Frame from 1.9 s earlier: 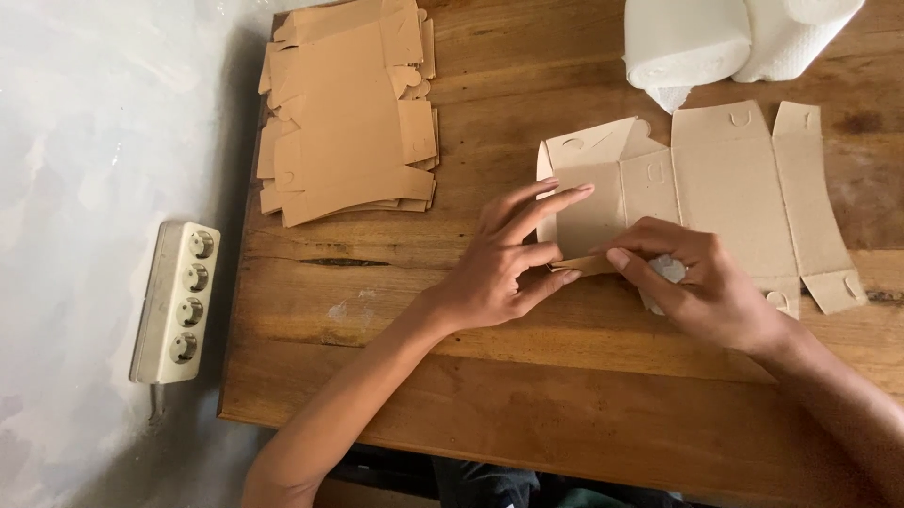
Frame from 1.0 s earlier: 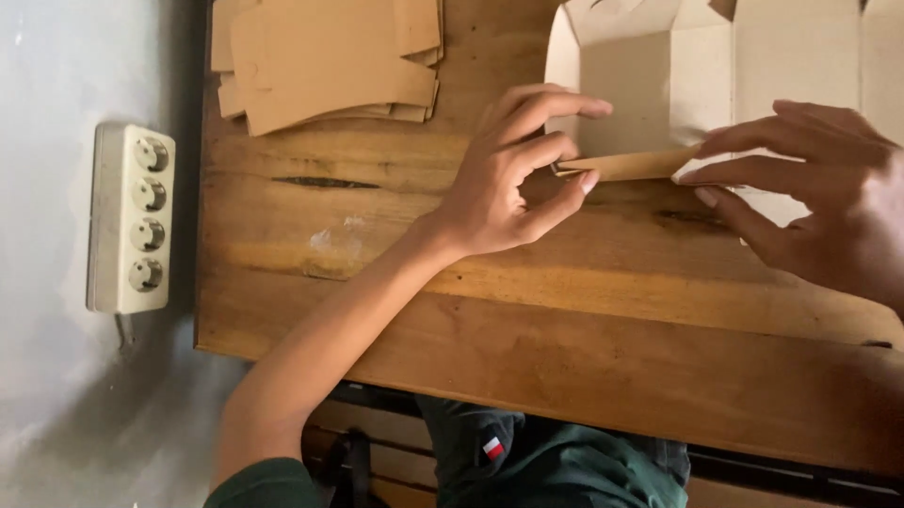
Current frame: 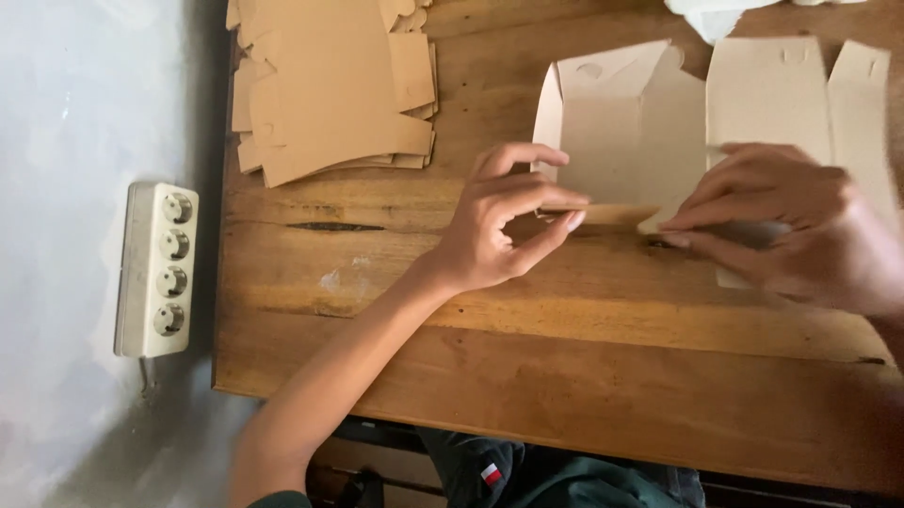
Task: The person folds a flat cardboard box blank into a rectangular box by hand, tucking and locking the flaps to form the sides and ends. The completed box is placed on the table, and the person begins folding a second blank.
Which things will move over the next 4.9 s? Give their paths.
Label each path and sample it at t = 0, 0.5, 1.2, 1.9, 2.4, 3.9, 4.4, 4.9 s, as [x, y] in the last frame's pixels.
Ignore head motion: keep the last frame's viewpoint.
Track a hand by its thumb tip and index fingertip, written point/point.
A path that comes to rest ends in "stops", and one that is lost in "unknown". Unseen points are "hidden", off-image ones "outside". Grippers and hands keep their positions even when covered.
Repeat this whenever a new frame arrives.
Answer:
brown cardboard folding box: [699, 141] [705, 154] [711, 161] [709, 160] [705, 160] [717, 163] [717, 166] [704, 168]
left hand: [579, 222]/[581, 213] [593, 237]/[600, 232] [609, 246]/[618, 245] [612, 250]/[621, 250] [612, 250]/[618, 247] [604, 275]/[583, 260] [597, 281]/[575, 265] [593, 281]/[573, 275]
right hand: [675, 246]/[670, 233] [652, 260]/[665, 204] [633, 264]/[662, 260] [629, 267]/[664, 255] [625, 269]/[665, 254] [662, 275]/[655, 271] [649, 283]/[656, 279] [644, 292]/[652, 287]

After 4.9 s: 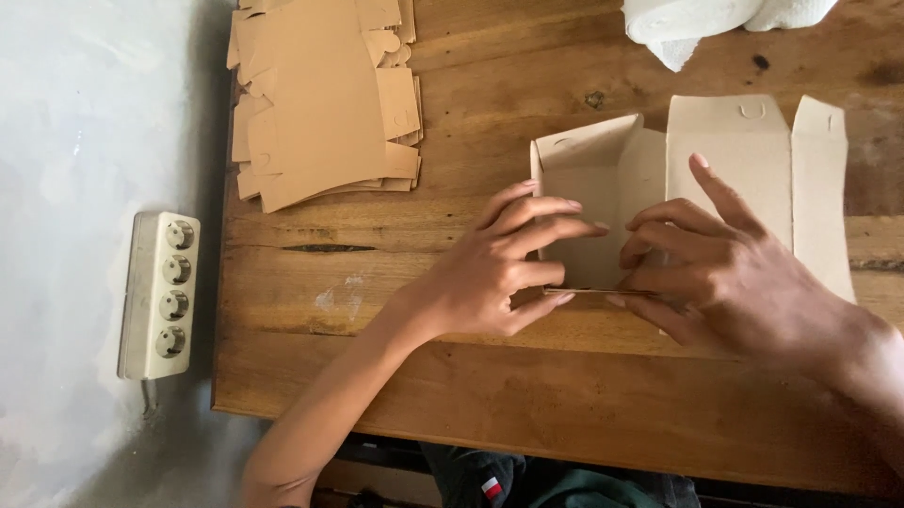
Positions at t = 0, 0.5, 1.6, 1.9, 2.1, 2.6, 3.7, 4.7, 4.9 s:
brown cardboard folding box: [667, 186] [538, 292] [538, 225] [545, 222] [546, 251] [560, 268] [558, 241] [564, 224] [575, 253]
left hand: [571, 296]/[553, 290] [486, 200]/[546, 182] [590, 274]/[601, 259] [559, 247]/[562, 231] [543, 237]/[545, 223] [543, 248]/[561, 216] [590, 289]/[585, 267] [598, 310]/[596, 305] [604, 352]/[620, 347]
right hand: [620, 304]/[627, 299] [670, 306]/[614, 271] [666, 260]/[647, 216] [632, 283]/[615, 264] [664, 270]/[622, 272] [673, 304]/[667, 302] [642, 271]/[655, 260] [694, 179]/[644, 165] [708, 158]/[649, 146]

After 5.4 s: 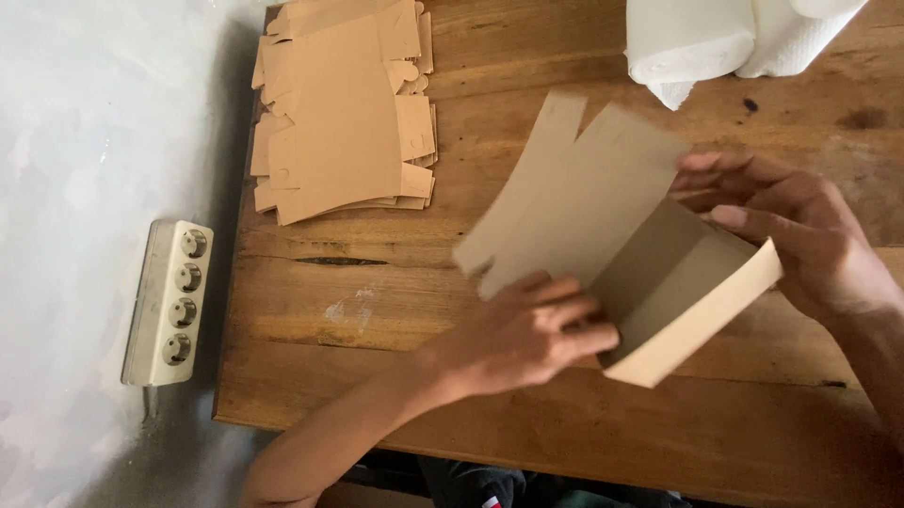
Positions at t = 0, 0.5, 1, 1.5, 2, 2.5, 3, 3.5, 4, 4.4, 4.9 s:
brown cardboard folding box: [629, 247] [619, 182] [598, 168] [610, 200] [560, 224] [542, 188] [549, 176] [526, 208] [527, 210] stops
left hand: [575, 340]/[603, 341] [498, 237]/[525, 239] [497, 222]/[514, 236] [506, 215]/[527, 218] [598, 322]/[594, 301] [584, 269]/[576, 262] [573, 258]/[572, 251] [601, 297]/[597, 286] [602, 298]/[600, 284] stops
right hand: [723, 212]/[699, 215] [752, 171]/[756, 117] [720, 172]/[735, 155] [721, 187]/[743, 180] [678, 254]/[653, 247] [646, 275]/[646, 257] [678, 242]/[665, 231] [634, 274]/[637, 257] [636, 272]/[644, 255] [629, 279]/[636, 260] [630, 289]/[635, 268]

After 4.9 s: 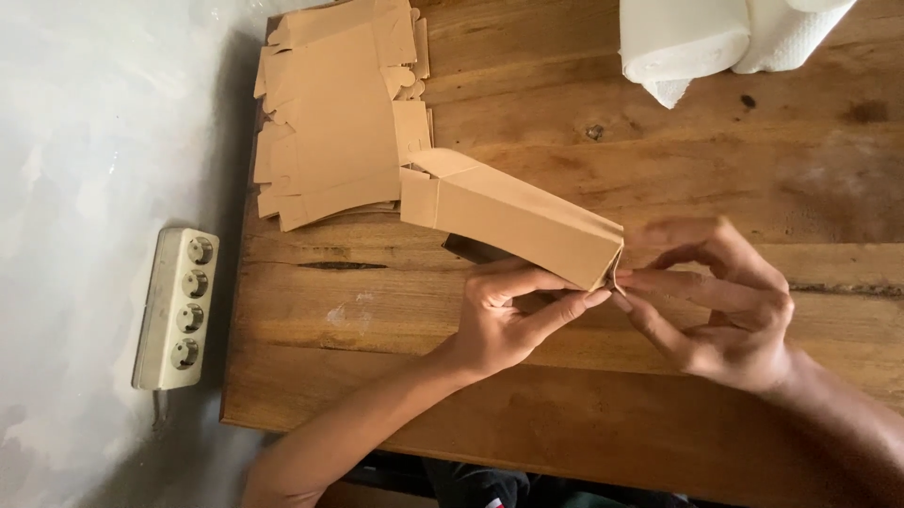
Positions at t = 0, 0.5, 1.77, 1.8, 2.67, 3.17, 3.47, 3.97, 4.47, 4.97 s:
brown cardboard folding box: [516, 222] [542, 217] [548, 209] [547, 209] [675, 221] [707, 221] [709, 212] [698, 218] [700, 224] [712, 227]
left hand: [596, 306]/[593, 291] [620, 321]/[601, 290] [605, 293]/[605, 279] [607, 295]/[608, 277] [536, 234]/[529, 232] [573, 278]/[570, 271] [568, 269]/[572, 251] [579, 282]/[580, 273] [589, 295]/[587, 282] [602, 305]/[591, 274]
right hand: [621, 293]/[625, 272] [612, 299]/[661, 247] [606, 292]/[643, 246] [609, 294]/[646, 244] [790, 189]/[795, 128] [660, 290]/[657, 267] [661, 265]/[684, 251] [623, 296]/[640, 299] [620, 302]/[633, 292] [620, 302]/[628, 303]

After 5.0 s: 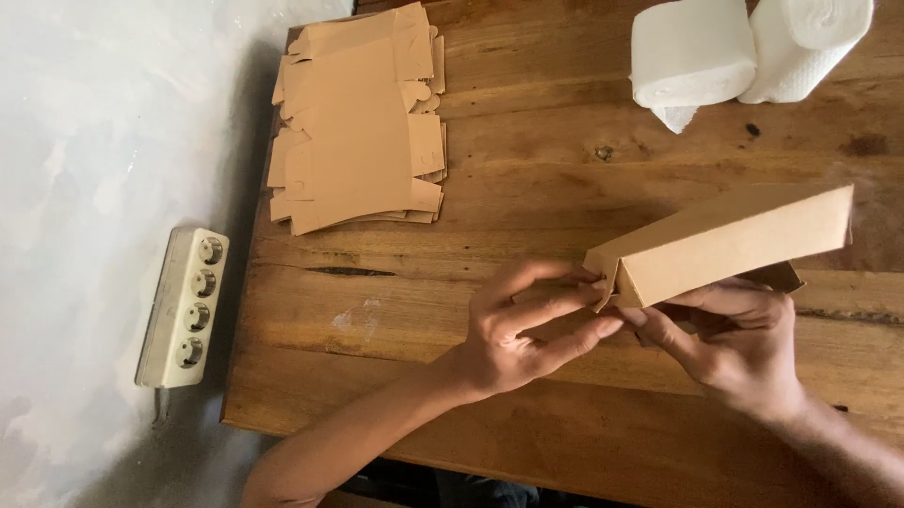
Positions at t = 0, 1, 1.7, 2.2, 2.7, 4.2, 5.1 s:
brown cardboard folding box: [720, 251] [699, 262] [692, 271] [616, 246] [597, 247] [595, 253] [606, 236]
left hand: [611, 323]/[602, 292] [604, 321]/[622, 312] [579, 311]/[587, 313] [521, 223]/[506, 185] [500, 207]/[504, 206] [504, 211]/[496, 227] [506, 207]/[488, 149]
right hand: [627, 320]/[634, 321] [621, 329]/[630, 323] [623, 320]/[617, 289] [604, 349]/[582, 326] [591, 368]/[571, 344] [593, 369]/[569, 345] [648, 293]/[680, 220]

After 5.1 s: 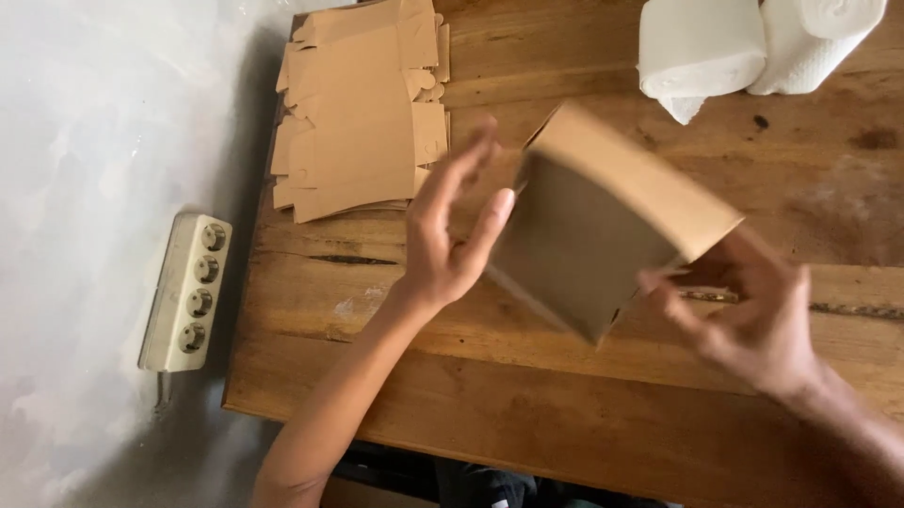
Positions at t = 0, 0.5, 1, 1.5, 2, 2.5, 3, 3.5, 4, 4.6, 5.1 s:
brown cardboard folding box: [607, 223] [635, 175] [611, 193] [604, 193] [583, 206] [574, 203] [611, 194] [606, 188] [544, 107] [542, 41] [549, 24]
left hand: [507, 192]/[489, 134] [586, 285]/[509, 161] [583, 297]/[556, 176] [580, 296]/[555, 176] [579, 291]/[553, 175] [575, 292]/[543, 171] [598, 313]/[592, 194] [577, 241]/[594, 204] [561, 252]/[566, 234] [558, 251]/[567, 228] [410, 211]/[405, 138]
right hand: [649, 282]/[683, 208] [657, 247]/[684, 211] [635, 278]/[653, 215] [635, 287]/[657, 211] [616, 299]/[628, 235] [621, 293]/[633, 212] [625, 288]/[627, 203] [639, 252]/[615, 205] [602, 150]/[570, 114] [580, 91]/[552, 60] [578, 98]/[548, 49]

